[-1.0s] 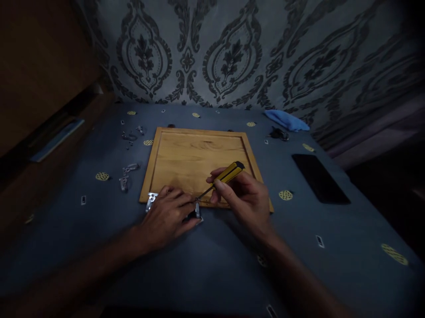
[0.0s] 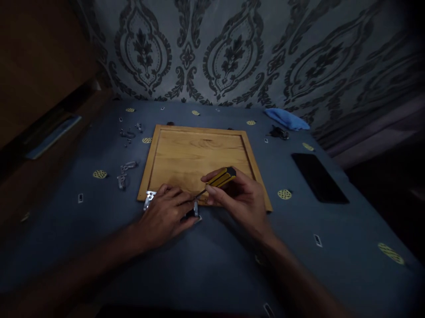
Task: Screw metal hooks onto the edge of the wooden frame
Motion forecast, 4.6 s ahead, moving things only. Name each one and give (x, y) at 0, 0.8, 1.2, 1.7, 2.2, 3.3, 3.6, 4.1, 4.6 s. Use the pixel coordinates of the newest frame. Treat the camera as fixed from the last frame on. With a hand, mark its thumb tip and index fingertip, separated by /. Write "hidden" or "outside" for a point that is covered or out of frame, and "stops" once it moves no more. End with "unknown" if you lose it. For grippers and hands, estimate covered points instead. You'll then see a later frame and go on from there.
yellow and black screwdriver: (216, 181) (205, 177) (210, 176) (223, 175) (218, 178) (213, 177) (214, 176) (214, 177) (224, 175)
right hand: (202, 185)/(205, 182) (198, 182)/(193, 172) (199, 182)/(199, 176) (209, 175)/(218, 178) (207, 178)/(213, 179) (199, 183)/(207, 178) (203, 181)/(202, 175) (202, 182)/(204, 179) (212, 174)/(221, 177)

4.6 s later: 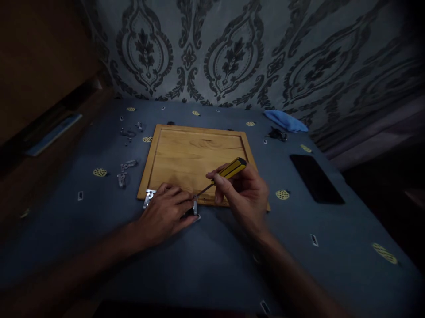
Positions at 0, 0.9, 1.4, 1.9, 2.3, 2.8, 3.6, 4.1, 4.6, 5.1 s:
yellow and black screwdriver: (223, 174) (218, 174) (215, 179) (213, 177) (215, 176) (213, 177) (211, 176) (212, 177) (223, 174) (216, 177)
right hand: (212, 172)/(221, 176) (210, 175)/(206, 169) (203, 182)/(205, 181) (205, 182)/(202, 177) (207, 181)/(207, 183) (203, 185)/(202, 179) (198, 183)/(202, 179) (196, 183)/(204, 179) (210, 175)/(215, 173) (202, 181)/(209, 183)

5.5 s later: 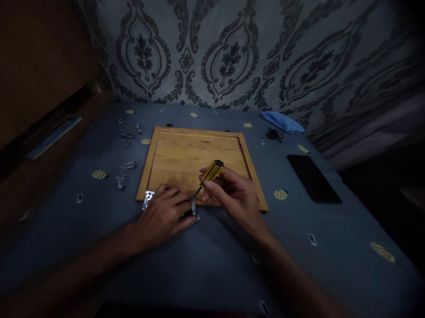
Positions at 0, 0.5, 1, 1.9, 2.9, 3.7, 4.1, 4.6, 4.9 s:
right hand: (201, 180)/(200, 178) (195, 176)/(200, 177) (198, 177)/(206, 181) (204, 180)/(212, 185) (198, 182)/(208, 183) (201, 183)/(200, 176) (198, 181)/(203, 180) (205, 177)/(210, 178) (202, 178)/(206, 180)

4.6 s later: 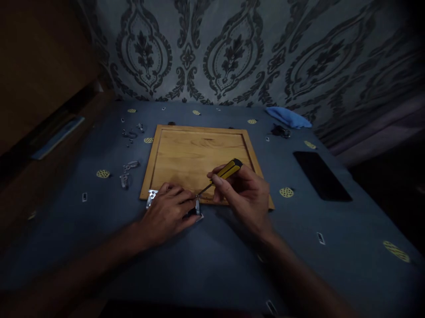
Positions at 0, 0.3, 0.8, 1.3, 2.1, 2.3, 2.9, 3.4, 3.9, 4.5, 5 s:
yellow and black screwdriver: (221, 175) (217, 176) (217, 177) (216, 176) (218, 178) (235, 172) (220, 179) (218, 180) (218, 178) (219, 180) (222, 179)
right hand: (209, 175)/(213, 176) (206, 177)/(210, 178) (201, 182)/(208, 180) (201, 184)/(205, 178) (208, 177)/(213, 177) (223, 168)/(229, 170) (207, 181)/(213, 180) (204, 184)/(209, 181) (210, 181)/(211, 188) (211, 181)/(211, 186) (212, 180)/(212, 178)

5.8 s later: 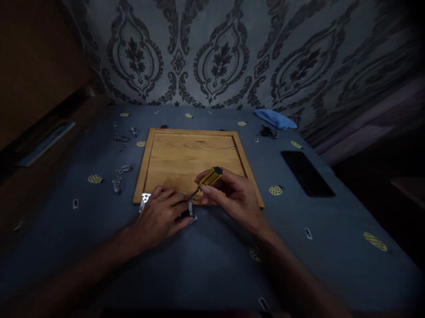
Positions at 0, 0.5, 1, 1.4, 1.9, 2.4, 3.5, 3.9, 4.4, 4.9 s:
right hand: (197, 186)/(199, 184) (195, 187)/(200, 183) (195, 186)/(199, 186) (197, 185)/(196, 184) (193, 188)/(205, 189) (195, 184)/(208, 188) (198, 179)/(198, 175) (200, 174)/(199, 171) (195, 184)/(199, 183) (199, 184)/(205, 184)

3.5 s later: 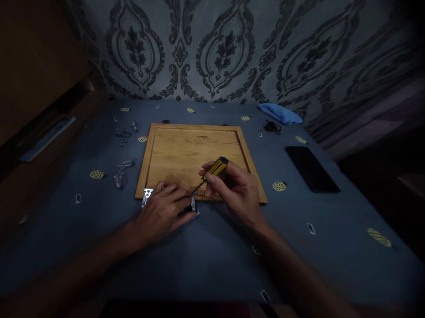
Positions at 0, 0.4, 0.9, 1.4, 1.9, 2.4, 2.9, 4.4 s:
right hand: (202, 174)/(202, 171) (204, 169)/(202, 167) (198, 179)/(203, 178) (202, 179)/(209, 179) (205, 177)/(209, 178) (200, 178)/(209, 182) (197, 175)/(215, 184) (200, 178)/(208, 183)

